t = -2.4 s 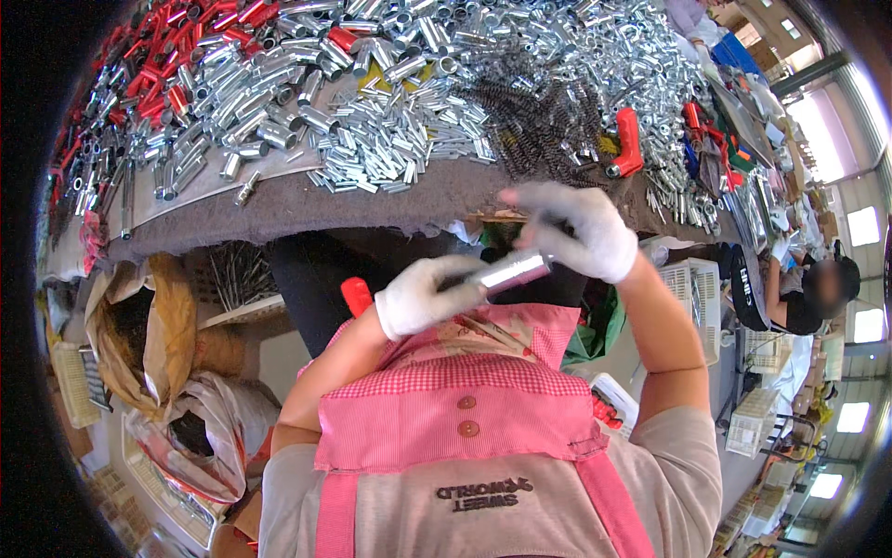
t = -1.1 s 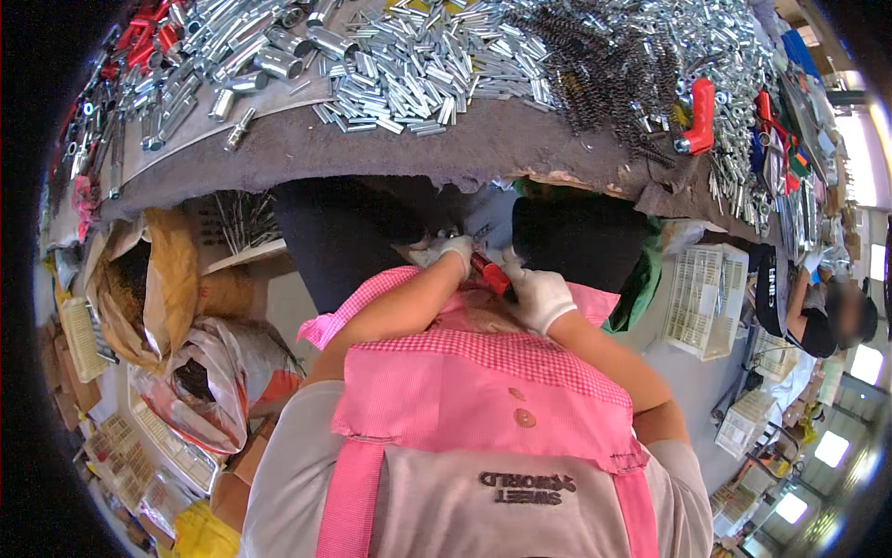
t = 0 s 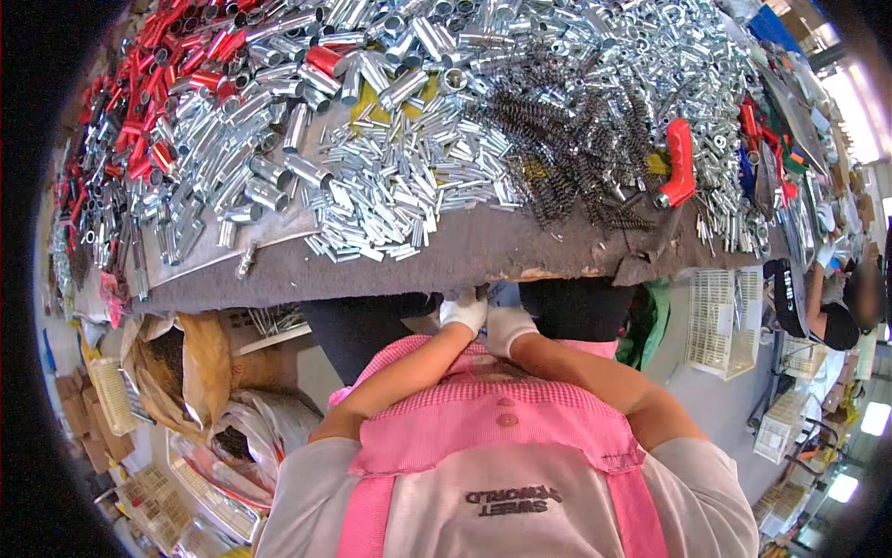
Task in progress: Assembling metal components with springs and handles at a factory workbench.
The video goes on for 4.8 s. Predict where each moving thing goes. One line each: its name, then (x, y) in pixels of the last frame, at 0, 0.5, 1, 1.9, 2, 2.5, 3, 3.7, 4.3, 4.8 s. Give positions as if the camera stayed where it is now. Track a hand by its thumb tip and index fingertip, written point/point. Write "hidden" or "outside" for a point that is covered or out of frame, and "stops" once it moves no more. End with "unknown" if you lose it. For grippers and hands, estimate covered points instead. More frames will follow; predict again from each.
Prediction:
assembled tool with red grip and silver barrel: hidden hidden (464, 316) (550, 440) (554, 429) hidden hidden hidden hidden hidden
left hand: (480, 290)/(474, 290) (459, 296)/(454, 282) (445, 281)/(457, 276) (530, 335)/(548, 315) (519, 337)/(532, 316) (337, 189)/(347, 152) (268, 240)/(245, 218) (346, 264)/(331, 255) (346, 262)/(344, 259) (300, 269)/(308, 263)
right hand: (485, 332)/(490, 325) (474, 325)/(476, 321) (490, 332)/(489, 314) (538, 466)/(540, 466) (533, 456)/(530, 458) (660, 352)/(651, 352) (403, 250)/(392, 213) (423, 254)/(403, 221) (424, 252)/(409, 220) (421, 257)/(398, 228)

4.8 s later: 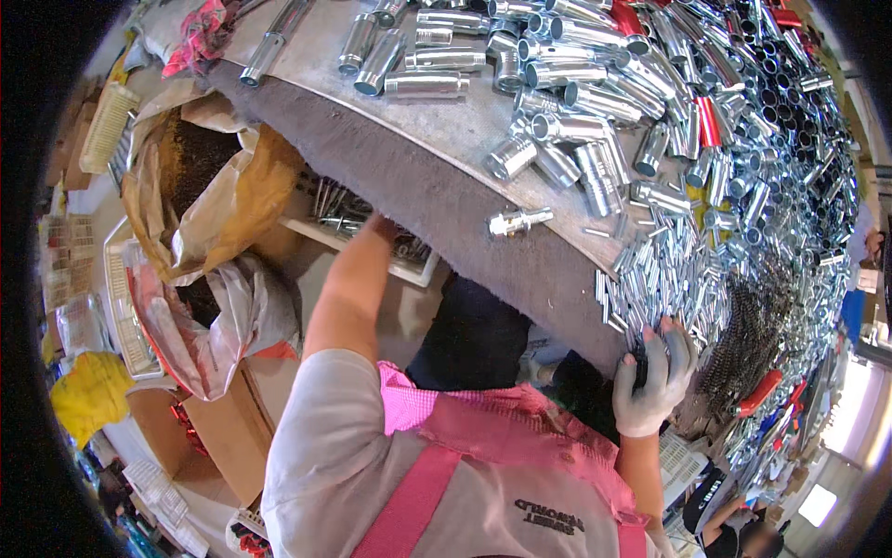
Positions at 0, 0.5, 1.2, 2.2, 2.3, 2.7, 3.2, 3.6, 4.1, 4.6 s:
slotted steel piston rod: hidden (378, 301) (698, 406) (706, 407) (713, 422) (719, 444) (704, 429) (691, 377) (630, 318) (657, 323)
bunch of steel piston rods: hidden (291, 265) (701, 256) (733, 264) stops
short steel sleeve: hidden hidden hidden (701, 374) (691, 352) (668, 355) (682, 393) (700, 412) (586, 370) (610, 344)
left hand: (392, 187)/(401, 187) (276, 249)/(291, 264) (745, 228)/(726, 220) (699, 363)/(703, 342) (688, 343)/(691, 327) (651, 338)/(655, 330) (671, 376)/(678, 377) (678, 380)/(692, 364) (617, 328)/(629, 305) (629, 332)/(631, 318)
right hand: (632, 357)/(649, 329) (603, 379)/(618, 363) (674, 415)/(668, 399) (721, 411)/(715, 396) (730, 435)/(723, 417) (732, 463)/(727, 441) (711, 434)/(733, 428) (718, 435)/(735, 404) (755, 191)/(765, 179) (726, 330)/(721, 304)

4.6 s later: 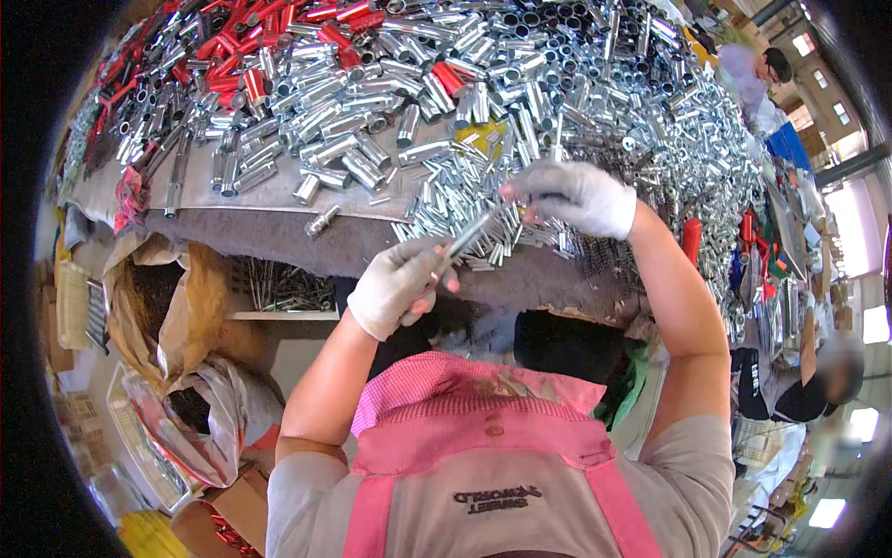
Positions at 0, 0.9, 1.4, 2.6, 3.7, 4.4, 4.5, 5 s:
slotted steel piston rod: (467, 237) (407, 204) (503, 310) hidden hidden hidden hidden hidden
short steel sleeve: (435, 271) (392, 232) (473, 330) (455, 394) (455, 359) (485, 350) (489, 357) (400, 280)
steel outer tube: hidden (531, 66) (553, 278) (505, 349) (501, 288) (529, 287) (533, 271) (376, 194)
left hand: (433, 252)/(450, 247) (391, 234)/(396, 227) (481, 309)/(494, 303) (477, 360)/(494, 343) (461, 306)/(485, 311) (496, 321)/(509, 285) (501, 311)/(512, 272) (370, 208)/(382, 217)
right hand: (538, 207)/(507, 190) (492, 79)/(493, 69) (524, 297)/(511, 274) (526, 314)/(515, 328) (532, 294)/(531, 285) (528, 304)/(523, 294) (531, 287)/(515, 282) (358, 35)/(354, 13)

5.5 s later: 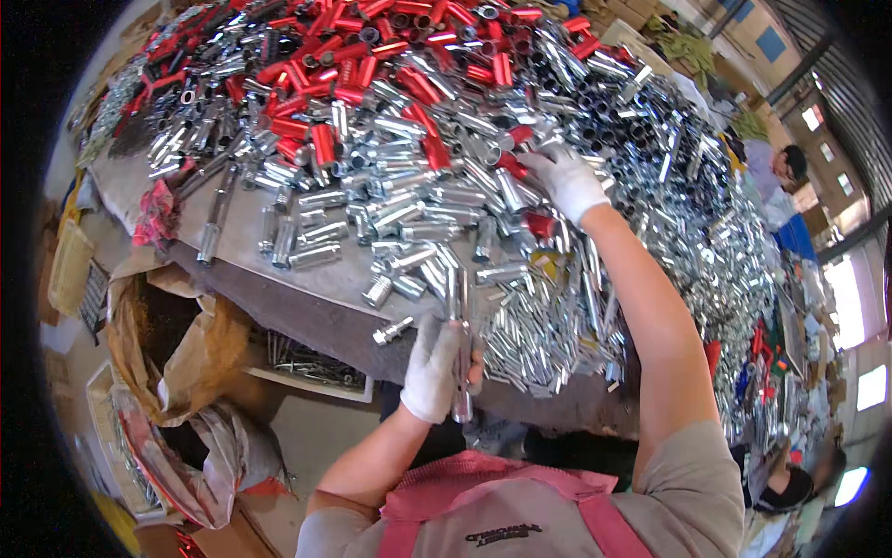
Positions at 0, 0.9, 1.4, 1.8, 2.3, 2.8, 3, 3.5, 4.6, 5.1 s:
red pistol-grip handle: (712, 357) (712, 357) (712, 357) (712, 357) (712, 357) (712, 357) (712, 357) (696, 384) (575, 507) (585, 489)
steel outer tube: (457, 297) (548, 447) (547, 437) (546, 430) (504, 458) hidden hidden hidden (493, 510) (507, 426)
red cylindrical sleeve: (514, 165) (580, 446) (565, 414) (566, 408) (535, 444) (564, 472) (558, 480) (544, 459) (515, 508) (547, 457)
black coil spring: hidden hidden hidden hidden (587, 435) (611, 463) (597, 479) (567, 435) hidden hidden
left hand: (456, 322)/(458, 331) (564, 467)/(570, 401) (569, 444)/(564, 424) (572, 442)/(560, 425) (531, 480)/(525, 439) (551, 506)/(564, 448) (556, 497)/(568, 461) (550, 482)/(545, 466) (505, 527)/(515, 510) (497, 423)/(502, 375)
right hand: (542, 176)/(526, 152) (598, 456)/(594, 440) (624, 382)/(635, 372) (619, 377)/(627, 363) (586, 439)/(580, 431) (606, 464)/(601, 459) (614, 475)/(606, 460) (703, 378)/(700, 368) (576, 507)/(570, 496) (564, 488)/(577, 465)

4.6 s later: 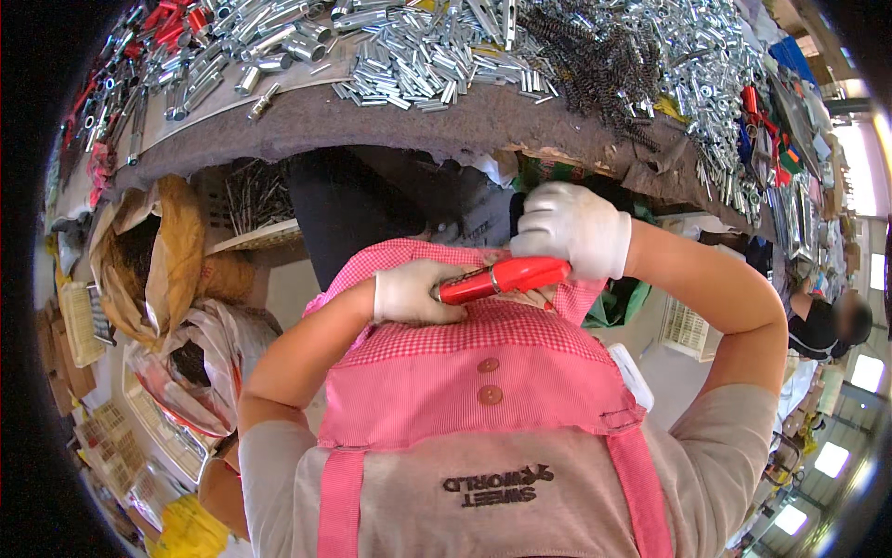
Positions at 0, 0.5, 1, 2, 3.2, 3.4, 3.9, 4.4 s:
red pistol-grip handle: (538, 271) (514, 213) (531, 238) (477, 252) hidden hidden (397, 207) hidden
short steel sleeve: hidden (277, 80) (303, 39) (503, 107) (511, 158) (507, 149) (556, 193) (544, 198)
steel outer tube: (440, 293) (356, 122) (394, 115) (487, 163) hidden hidden hidden hidden
red cylindrical sleeve: (468, 287) (438, 165) (467, 157) (477, 209) hidden hidden hidden hidden
small steel nozzle: hidden hidden hidden hidden (543, 134) (541, 121) (599, 181) (586, 176)
small steel fitting: hidden hidden hidden hidden hidden (631, 9) (611, 177) (600, 170)
left hand: (457, 314)/(471, 292) (308, 97)/(303, 47) (335, 49)/(370, 39) (487, 127)/(504, 119) (489, 175)/(503, 162) (489, 169)/(501, 166) (515, 221)/(525, 194) (507, 224)/(516, 212)
right hand: (544, 277)/(528, 255) (486, 217)/(491, 175) (508, 215)/(479, 187) (667, 100)/(666, 84) (650, 2)/(658, 6) (640, 18)/outside (600, 159)/(581, 127) (596, 183)/(600, 117)

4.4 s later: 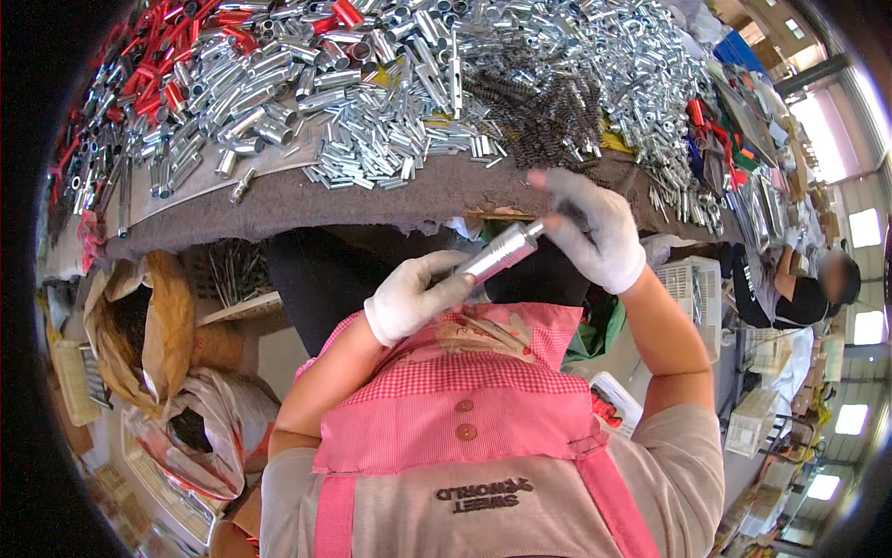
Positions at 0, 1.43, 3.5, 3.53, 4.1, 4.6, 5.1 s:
red pistol-grip handle: hidden (482, 329) hidden hidden hidden (503, 275) (609, 418)
short steel sleeve: (500, 255) hidden hidden hidden hidden hidden (578, 326)
red cylindrical sleeve: hidden (464, 313) hidden hidden hidden (460, 276) (599, 386)
left hand: (469, 284)/(477, 271) (462, 306)/(459, 308) (430, 286)/(424, 278) (431, 281)/(426, 273) (424, 267)/(418, 260) (467, 297)/(457, 275) (579, 359)/(620, 344)
right hand: (541, 237)/(540, 174) (479, 334)/(482, 310) (446, 304)/(451, 297) (446, 303)/(451, 296) (441, 293)/(442, 290) (512, 300)/(514, 279) (601, 426)/(612, 419)

